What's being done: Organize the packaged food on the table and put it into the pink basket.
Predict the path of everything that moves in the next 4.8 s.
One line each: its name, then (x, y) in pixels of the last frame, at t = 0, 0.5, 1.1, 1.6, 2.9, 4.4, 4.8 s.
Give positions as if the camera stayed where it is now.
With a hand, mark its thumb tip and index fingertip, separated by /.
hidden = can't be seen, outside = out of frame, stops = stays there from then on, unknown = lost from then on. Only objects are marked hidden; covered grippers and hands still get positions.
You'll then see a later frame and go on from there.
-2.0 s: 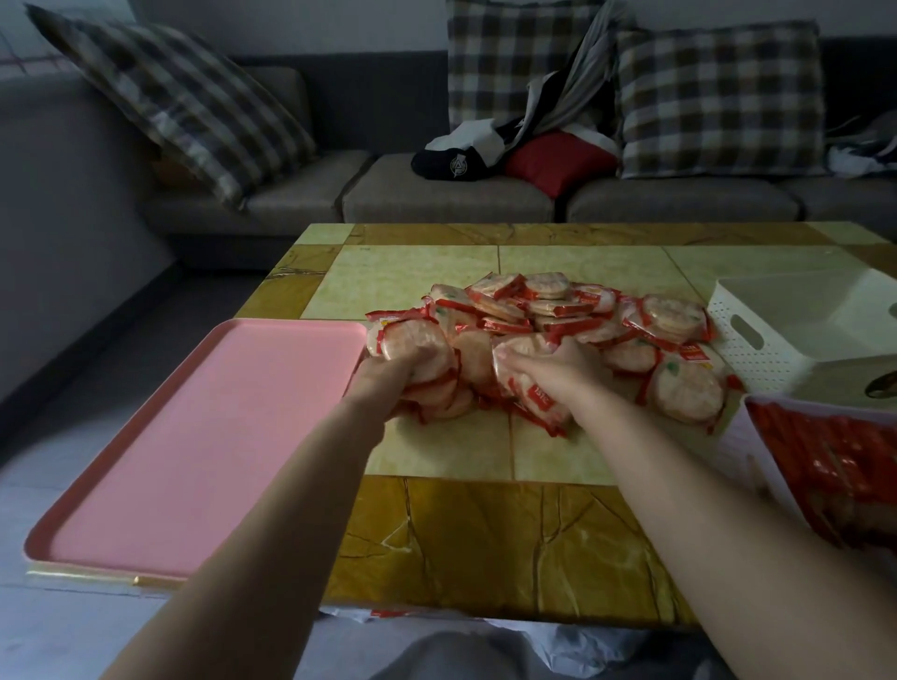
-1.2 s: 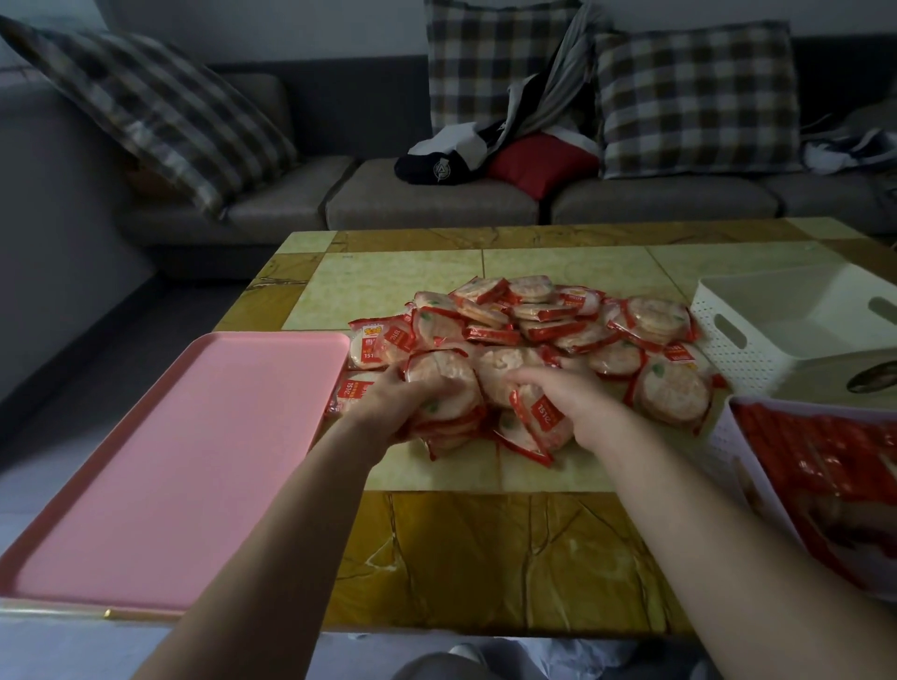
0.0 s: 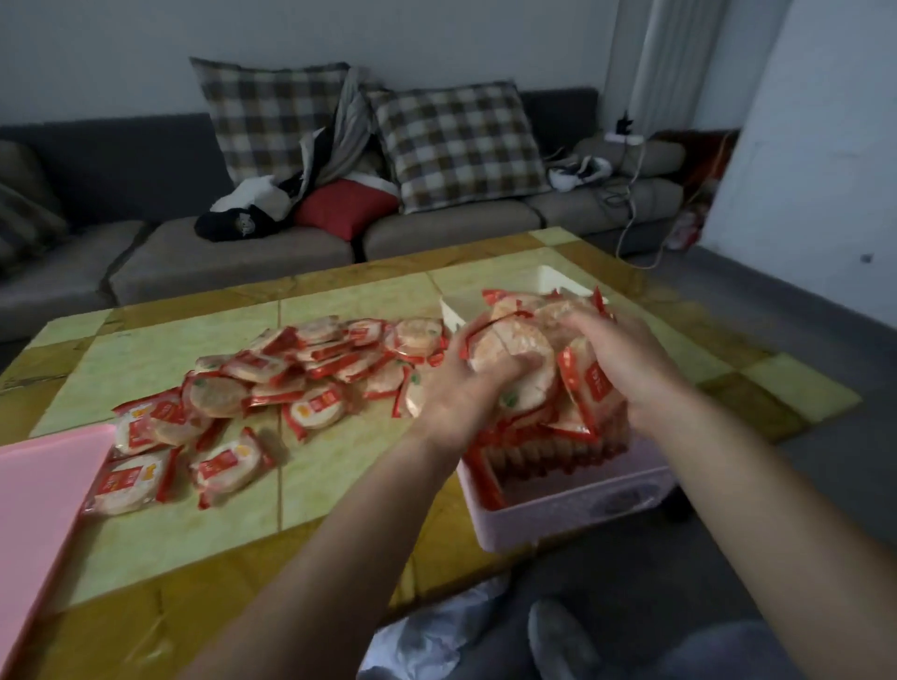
bunch of rice cracker packets: (540, 362) (565, 408) hidden hidden hidden hidden hidden
rice cracker packet: hidden (550, 469) (537, 455) (477, 381) (508, 457) hidden hidden
rice cracker packet: hidden hidden (596, 425) hidden (584, 412) hidden hidden
rice cracker packet: hidden (537, 365) (537, 365) (537, 365) (537, 365) (513, 364) (500, 341)
left hand: (545, 357)/(507, 330) (561, 413)/(492, 339) (535, 463)/(525, 443) (458, 368)/(457, 366) (494, 432)/(523, 428) (506, 346)/(478, 338) (514, 353)/(470, 299)
right hand: (560, 313)/(555, 321) (583, 368)/(612, 339) (576, 340)/(566, 342) (537, 400)/(527, 397) (590, 379)/(585, 367) (507, 466)/(528, 484) (561, 346)/(556, 336)

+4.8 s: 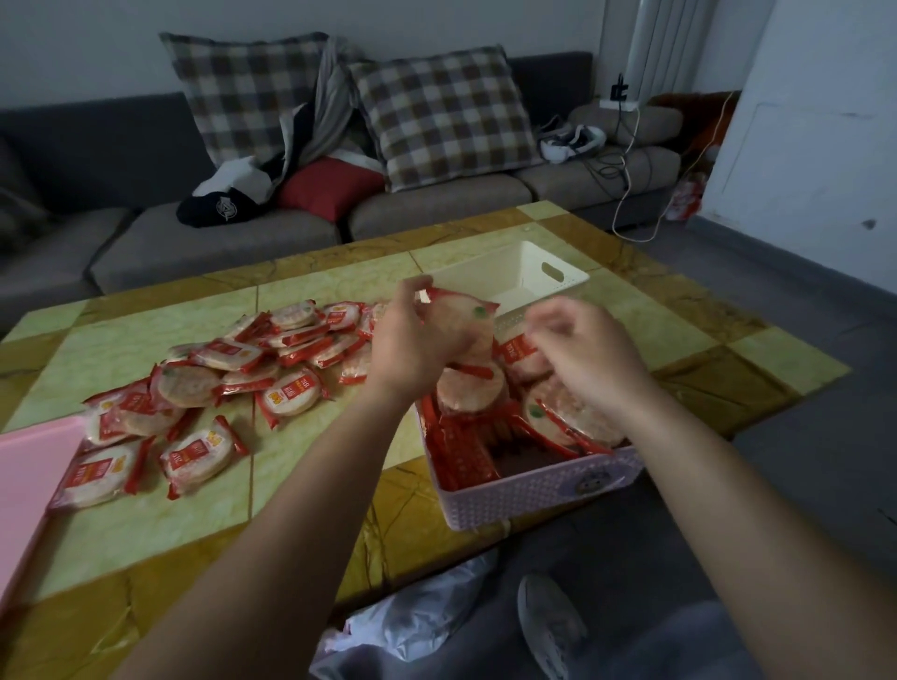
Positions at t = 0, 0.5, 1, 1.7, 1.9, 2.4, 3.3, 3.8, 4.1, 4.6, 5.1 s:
rice cracker packet: (460, 322) (475, 371) (428, 337) (468, 351) (500, 375) (496, 401) (503, 398) (521, 425) (535, 428) (537, 438) hidden
rice cracker packet: hidden (514, 419) (487, 414) hidden hidden hidden hidden hidden hidden hidden hidden
rice cracker packet: hidden hidden hidden (552, 433) (552, 433) (552, 433) (552, 433) (558, 429) (592, 397) (595, 383) (559, 432)
left hand: (476, 334)/(431, 279) (491, 400)/(473, 346) (437, 331)/(403, 287) (459, 359)/(454, 325) (481, 385)/(493, 356) (473, 392)/(496, 382) (476, 391)/(504, 375) (503, 407)/(538, 410) (523, 429)/(554, 418) (539, 437)/(538, 406) (524, 413)/(529, 377)
right hand: (521, 325)/(519, 315) (510, 406)/(524, 394) (473, 412)/(496, 410) (536, 348)/(525, 367) (567, 328)/(541, 322) (572, 415)/(556, 355) (576, 340)/(542, 318) (561, 415)/(542, 400) (593, 362)/(571, 356) (589, 332)/(592, 315) (534, 386)/(544, 380)

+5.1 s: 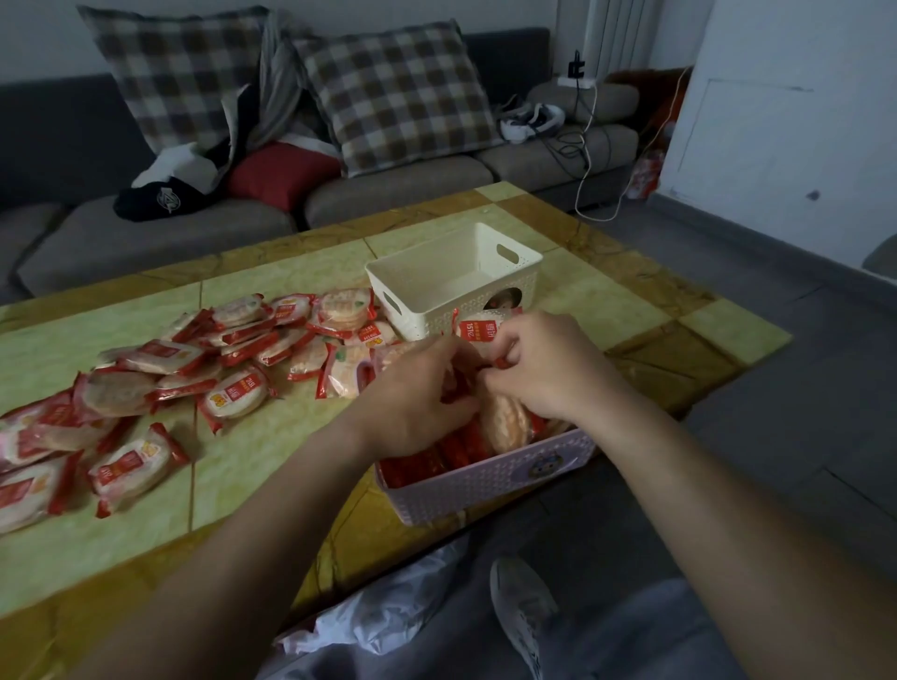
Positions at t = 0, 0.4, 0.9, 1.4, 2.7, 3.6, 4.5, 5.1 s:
rice cracker packet: (505, 418) (497, 419) (486, 416) hidden hidden hidden hidden hidden
rice cracker packet: (390, 358) (418, 370) (415, 346) (526, 339) (529, 402) hidden hidden hidden
rice cracker packet: hidden hidden hidden hidden (431, 346) (540, 357) hidden hidden
rice cracker packet: (481, 329) (481, 329) (481, 329) (481, 329) (481, 329) (481, 329) (488, 315) (571, 344)
left hand: (472, 400)/(477, 363) (437, 401)/(417, 347) (436, 384)/(410, 315) (511, 377)/(478, 359) (404, 340)/(412, 338) (532, 380)/(523, 354) (509, 340)/(479, 296) (524, 335)/(518, 346)
right hand: (481, 372)/(490, 366) (464, 390)/(480, 389) (487, 374)/(505, 402) (542, 326)/(542, 316) (501, 404)/(530, 403) (541, 303)/(536, 337) (534, 413)/(545, 430) (571, 334)/(571, 324)

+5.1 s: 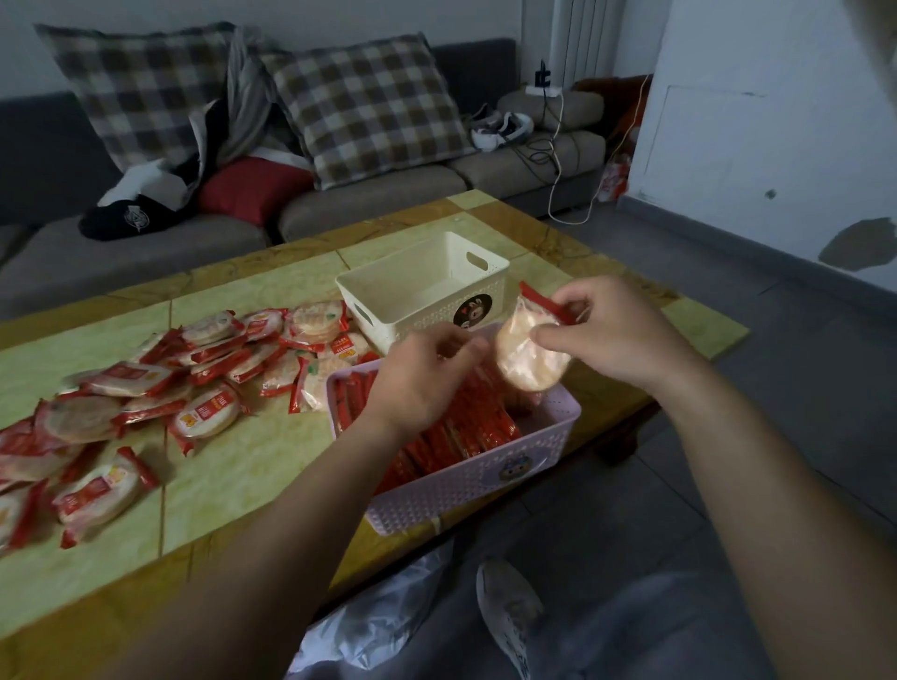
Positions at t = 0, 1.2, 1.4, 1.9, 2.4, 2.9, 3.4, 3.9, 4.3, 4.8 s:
rice cracker packet: (207, 414) hidden hidden (203, 412) (177, 350) (172, 327) (360, 386) (467, 320) (559, 353) (540, 359)
rice cracker packet: (320, 381) (312, 391) (324, 392) (302, 396) (247, 348) (265, 312) (427, 383) (433, 378) stops
left hand: (487, 341)/(482, 352) (242, 402)/(260, 394) (228, 406)/(219, 385) (248, 436)/(199, 395) (227, 336)/(238, 357) (275, 327)/(234, 322) (426, 401)/(333, 332) (487, 370)/(442, 243) (458, 401)/(436, 324) (453, 397)/(433, 339)
right hand: (531, 339)/(531, 329) (294, 376)/(278, 364) (331, 404)/(294, 375) (304, 407)/(286, 380) (236, 331)/(249, 330) (263, 307)/(273, 288) (484, 304)/(478, 309) (470, 283)/(459, 311) (548, 369)/(551, 339) (538, 354)/(533, 353)

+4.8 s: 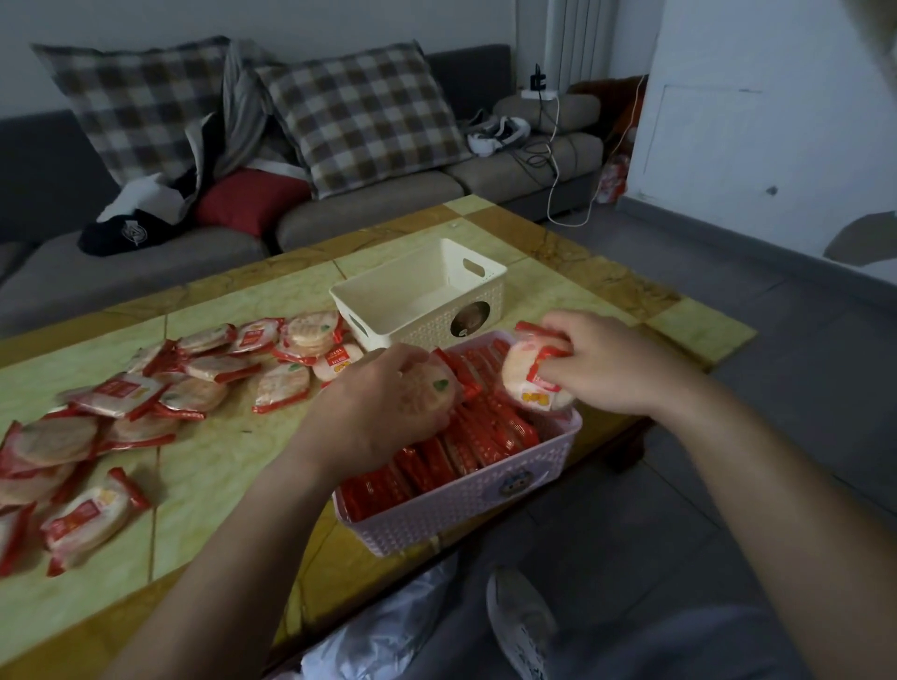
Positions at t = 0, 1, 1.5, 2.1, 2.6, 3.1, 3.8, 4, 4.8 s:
rice cracker packet: (537, 372) (529, 403) hidden hidden hidden hidden hidden hidden hidden
rice cracker packet: (429, 386) (424, 380) (441, 360) (541, 345) (531, 383) (538, 407) hidden hidden hidden
rice cracker packet: hidden hidden hidden hidden hidden (411, 329) (438, 316) (474, 337) (506, 344)
left hand: (449, 411)/(427, 350) (452, 401)/(422, 350) (474, 384)/(435, 329) (482, 362)/(466, 319) (440, 385)/(416, 360) (440, 336)/(410, 315) (469, 327)/(431, 286) (501, 374)/(465, 272) (476, 377)/(490, 372)
right hand: (536, 364)/(531, 364) (524, 385)/(503, 368) (533, 398)/(519, 419) (549, 346)/(534, 320) (515, 382)/(530, 366) (514, 382)/(538, 388) (503, 331)/(523, 363) (459, 293)/(461, 319) (508, 334)/(517, 323)

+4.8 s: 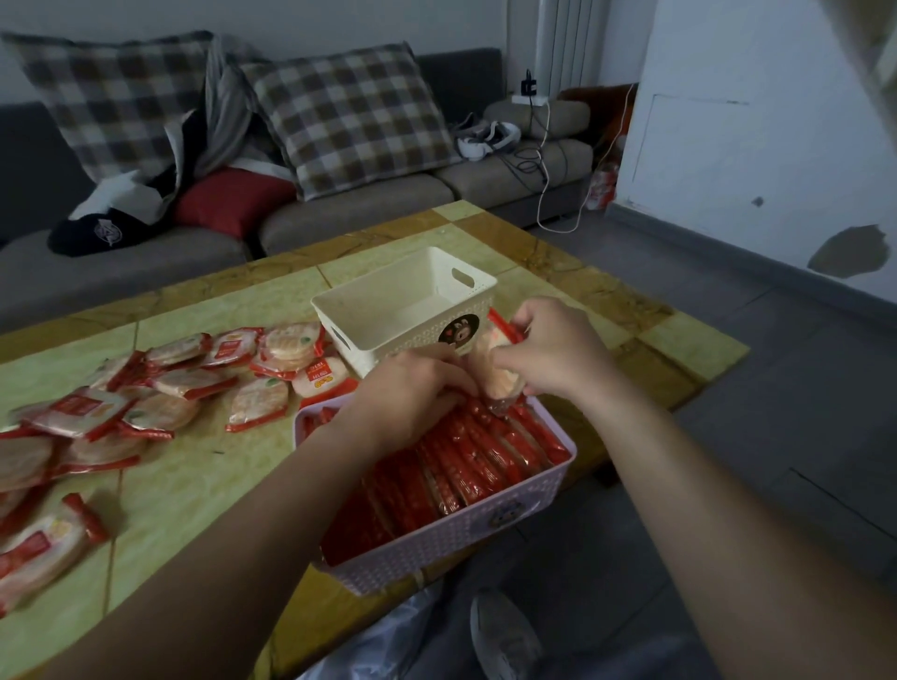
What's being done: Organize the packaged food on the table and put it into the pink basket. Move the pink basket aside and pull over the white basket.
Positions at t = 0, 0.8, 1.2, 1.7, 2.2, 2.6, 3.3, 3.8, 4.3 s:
pink perforated basket: (437, 480) (437, 480) (437, 480) (437, 468) (277, 445) (186, 317) (417, 276) (388, 310) (391, 309)
white perforated basket: (405, 307) (405, 307) (405, 307) (405, 307) (405, 307) (406, 308) (478, 360) (480, 395) (504, 378)
rice cracker packet: (496, 365) (487, 387) (489, 373) hidden hidden hidden hidden hidden hidden
left hand: (463, 400)/(479, 394) (467, 380)/(472, 375) (466, 392)/(478, 388) (347, 444)/(337, 469) (131, 442)/(144, 479) (84, 389)/(99, 391) (343, 293)/(355, 301) (305, 316)/(313, 344) (122, 519)/(77, 479)
right hand: (498, 354)/(507, 343) (475, 354)/(489, 340) (473, 376)/(480, 351) (491, 368)/(495, 401) (403, 313)/(382, 378) (344, 359)/(361, 333) (365, 385)/(374, 374) (325, 405)/(348, 403) (266, 440)/(280, 385)

